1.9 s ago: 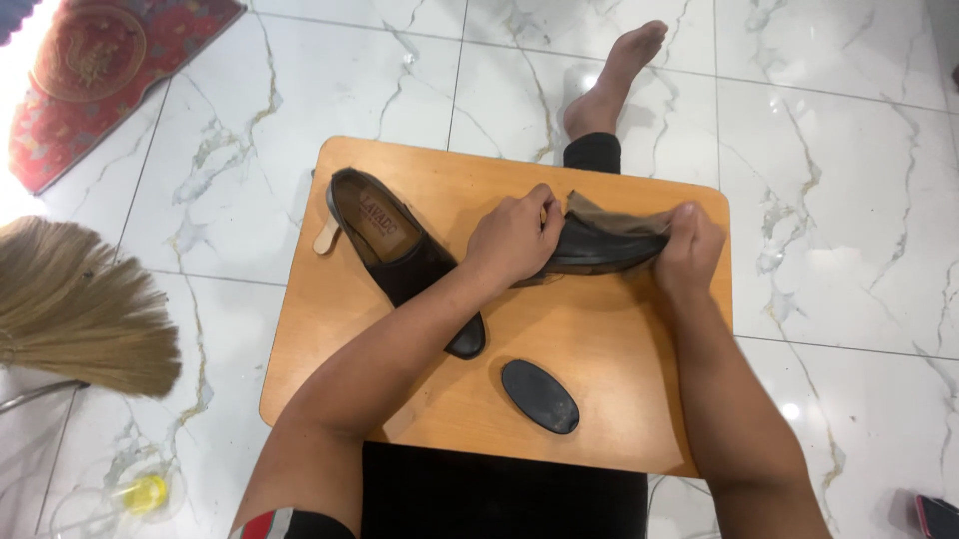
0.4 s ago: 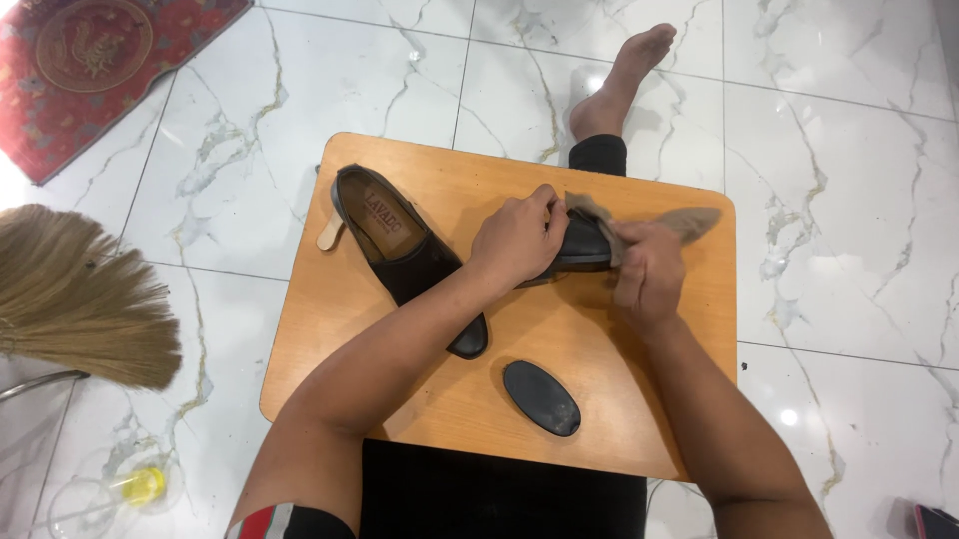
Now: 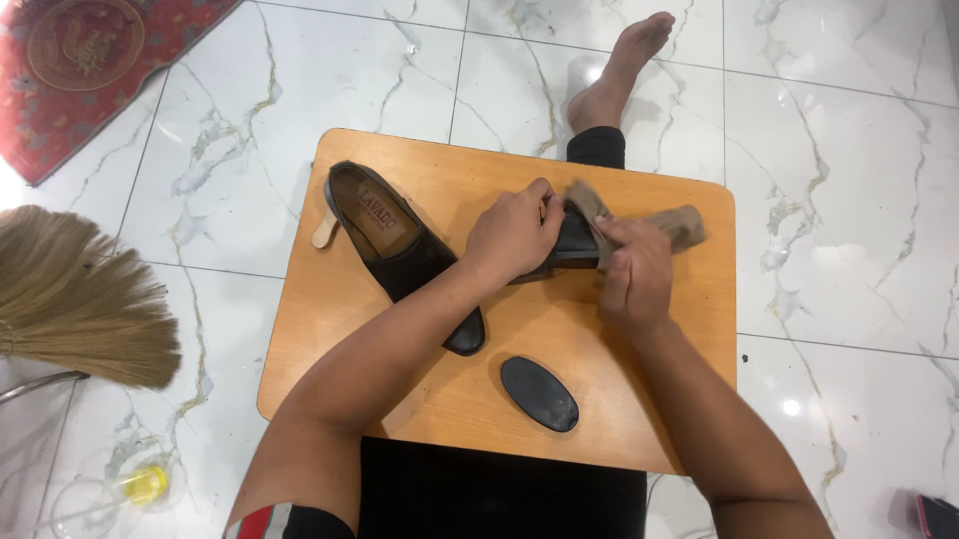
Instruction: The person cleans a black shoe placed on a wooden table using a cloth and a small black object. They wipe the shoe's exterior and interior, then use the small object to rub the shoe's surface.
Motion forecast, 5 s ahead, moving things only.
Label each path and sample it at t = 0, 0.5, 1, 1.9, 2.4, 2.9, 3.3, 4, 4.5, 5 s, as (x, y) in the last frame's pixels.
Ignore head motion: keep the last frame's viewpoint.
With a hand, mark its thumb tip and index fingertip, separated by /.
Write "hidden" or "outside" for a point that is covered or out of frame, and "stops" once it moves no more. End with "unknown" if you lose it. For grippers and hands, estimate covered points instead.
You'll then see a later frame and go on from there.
black leather shoe: (572, 244) (582, 238) (578, 237) (554, 251) (555, 247) (568, 261) (583, 255) (623, 208) (578, 207) (577, 242)
brown cloth: (635, 225) (625, 209) (618, 201) (598, 210) (600, 199) (587, 201) (622, 190) (618, 266) (650, 360) (646, 353)
left hand: (552, 196)/(547, 216) (552, 195)/(549, 218) (553, 195)/(548, 210) (545, 181)/(559, 232) (547, 163)/(547, 195) (527, 169)/(540, 200) (549, 185)/(568, 243) (621, 227)/(579, 225) (583, 246)/(551, 217) (555, 288)/(564, 280)
right hand: (617, 252)/(597, 228) (670, 212)/(640, 200) (660, 209)/(644, 202) (602, 248)/(580, 229) (595, 253)/(566, 214) (559, 221)/(560, 223) (689, 162)/(648, 186) (644, 251)/(613, 247) (667, 335)/(683, 335) (534, 413)/(535, 364)

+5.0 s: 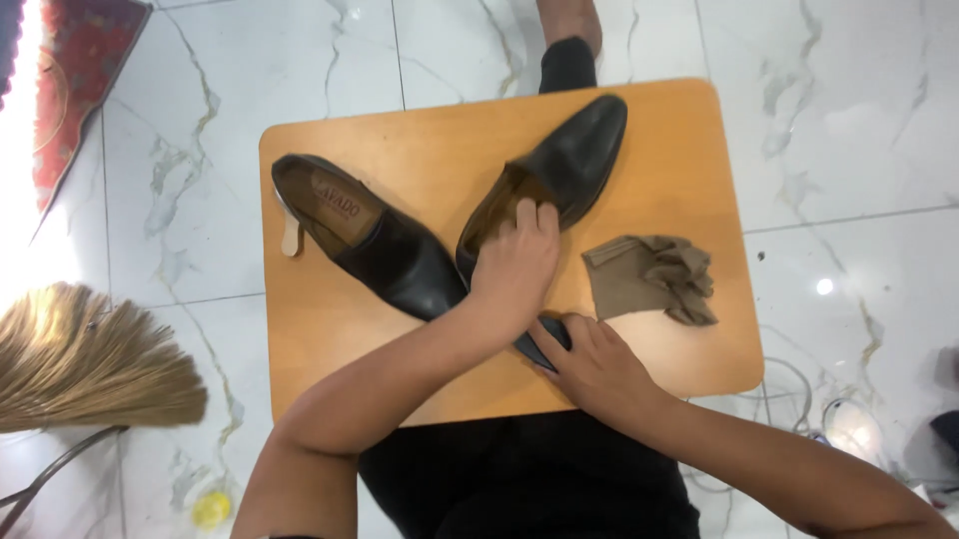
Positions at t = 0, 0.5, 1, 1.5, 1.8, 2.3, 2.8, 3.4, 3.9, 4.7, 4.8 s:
black leather shoe: (545, 183) (566, 207) (566, 207) (566, 207) (566, 207) (542, 211) (543, 207) (542, 204) (527, 201) (531, 185) (534, 189)
black oval shoe polish sponge: (542, 340) (651, 137) (656, 121) (644, 122) (634, 131) (582, 185) (578, 166) (599, 137) (558, 203) (565, 166) (577, 140)
left hand: (531, 238)/(537, 227) (592, 498)/(627, 499) outside unknown
right hand: (537, 367)/(528, 319) (642, 155)/(664, 94) (654, 134)/(666, 91) (639, 131)/(656, 87) (627, 138)/(641, 90) (587, 200)/(572, 153) (585, 176)/(580, 127) (578, 155)/(587, 162) (558, 210)/(546, 165) (559, 190)/(551, 139) (566, 161)/(560, 121)

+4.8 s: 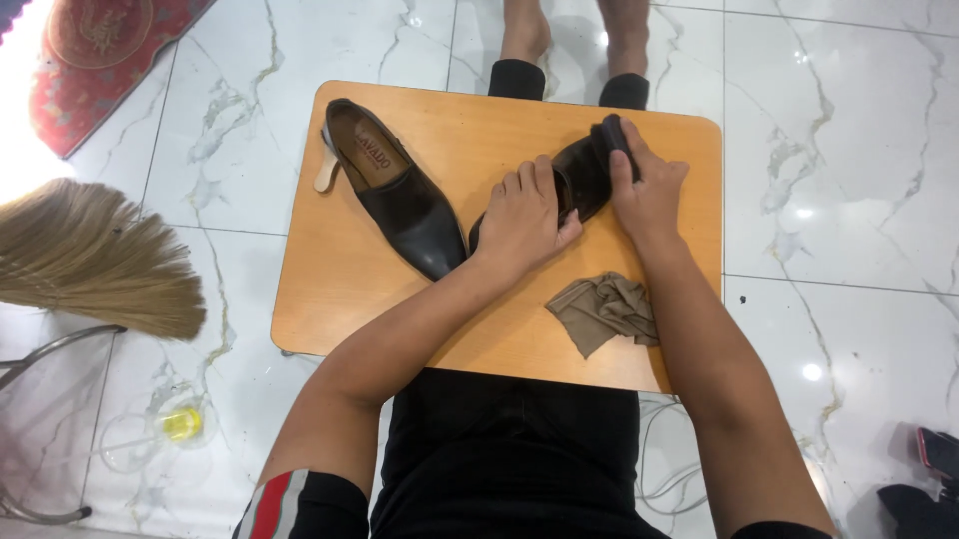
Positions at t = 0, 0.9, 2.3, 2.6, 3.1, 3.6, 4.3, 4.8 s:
black oval shoe polish sponge: (617, 147) (611, 148) (621, 150) (605, 159) (625, 144) (603, 160) (599, 173) (631, 144)
left hand: (574, 213)/(534, 160) (570, 208)/(538, 136) (564, 213)/(544, 136) (566, 214)/(546, 135) (569, 217)/(536, 149) (572, 217)/(539, 160) (573, 220)/(544, 161) (573, 215)/(548, 159)

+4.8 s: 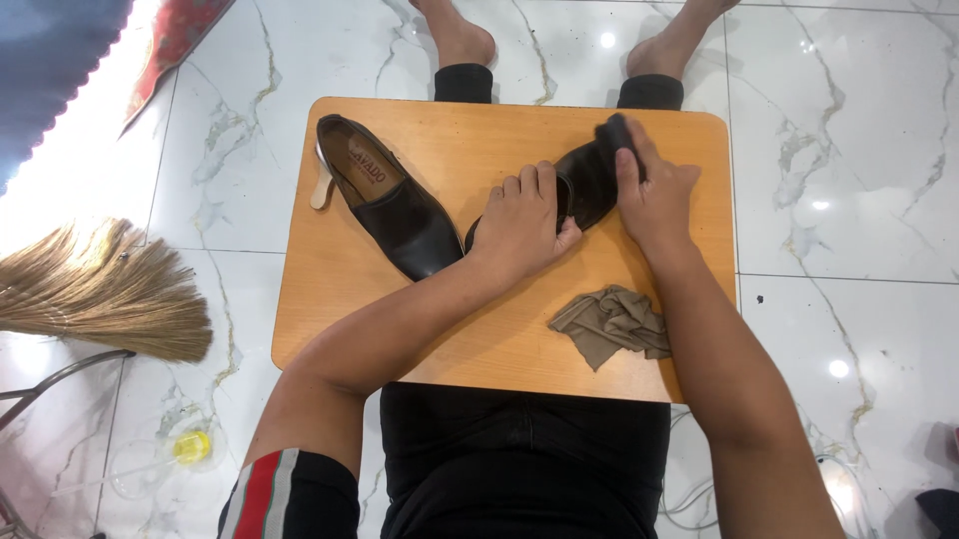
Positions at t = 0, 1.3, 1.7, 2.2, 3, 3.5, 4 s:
black oval shoe polish sponge: (620, 147) (627, 144) (608, 159) (581, 178) (591, 175) (599, 174) (594, 166)
left hand: (565, 220)/(539, 165) (573, 217)/(543, 172) (571, 217)/(545, 168) (570, 223)/(540, 168) (571, 222)/(544, 164) (570, 224)/(573, 148) (569, 221)/(560, 160)
right hand: (612, 160)/(612, 125) (620, 160)/(622, 125) (615, 162)/(611, 126) (592, 193)/(584, 147) (594, 186)/(585, 144) (600, 182)/(595, 145) (583, 189)/(602, 142)

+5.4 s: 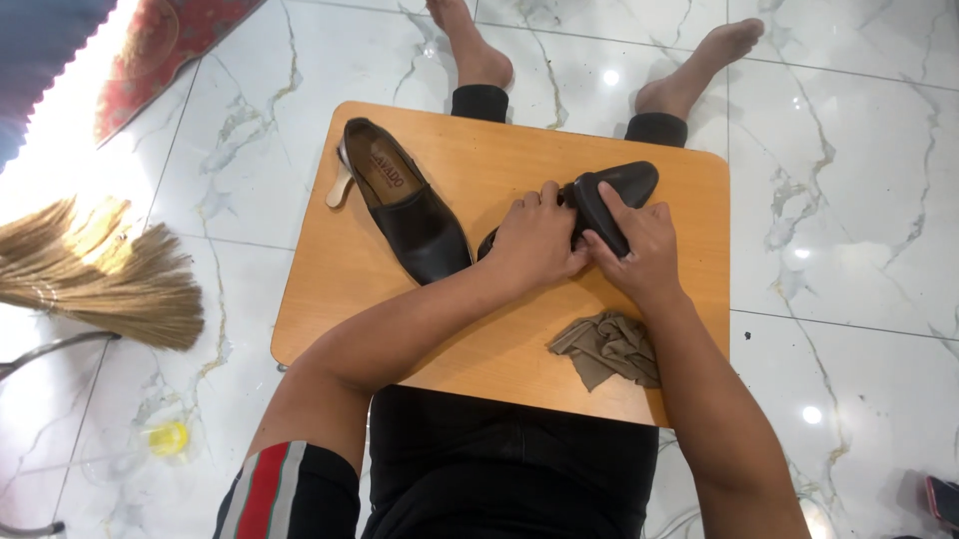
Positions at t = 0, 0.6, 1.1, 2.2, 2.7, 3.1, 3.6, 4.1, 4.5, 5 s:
black oval shoe polish sponge: (598, 214) (606, 201) (605, 201) (597, 205) (624, 186) (625, 188) (601, 204) (628, 186) (610, 194) (614, 196)
left hand: (576, 244)/(564, 207) (580, 240)/(561, 215) (577, 241)/(566, 166) (577, 247)/(567, 160) stops
right hand: (588, 229)/(604, 181) (596, 220)/(610, 176) (600, 211)/(612, 173) (592, 216)/(594, 178) (614, 200)/(618, 188) (612, 202)/(625, 182) (596, 215)/(600, 197) (612, 204)/(619, 219) (607, 207)/(620, 196) (609, 215)/(617, 222)

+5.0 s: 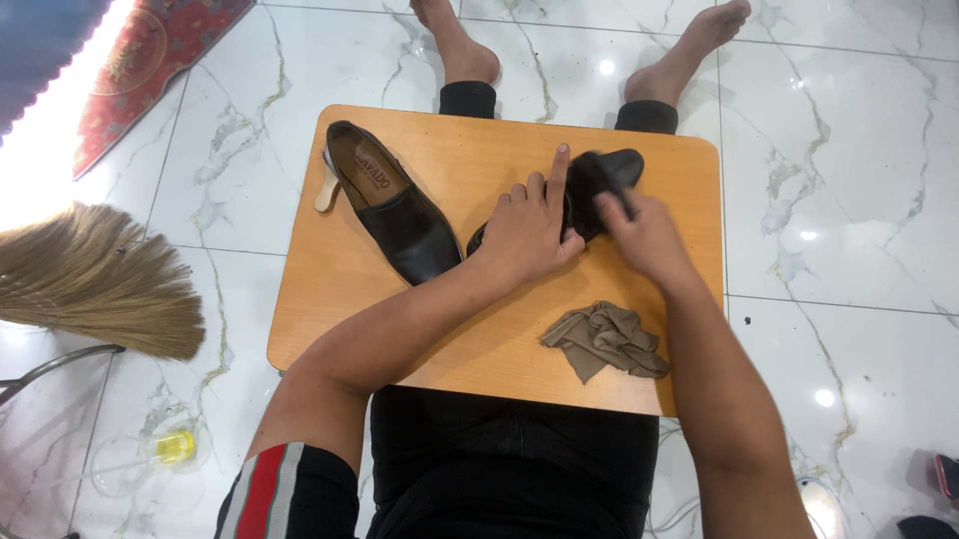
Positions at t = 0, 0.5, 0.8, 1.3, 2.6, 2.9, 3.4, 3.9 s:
black oval shoe polish sponge: (605, 186) (615, 181) (618, 179) (588, 192) (624, 173) (614, 179) (609, 182) (590, 196)
right hand: (601, 205)/(610, 211) (606, 203)/(622, 185) (603, 203)/(608, 192) (584, 212)/(591, 197) (612, 198)/(619, 196) (605, 204)/(613, 210) (604, 203)/(617, 181) (586, 221)/(587, 204)

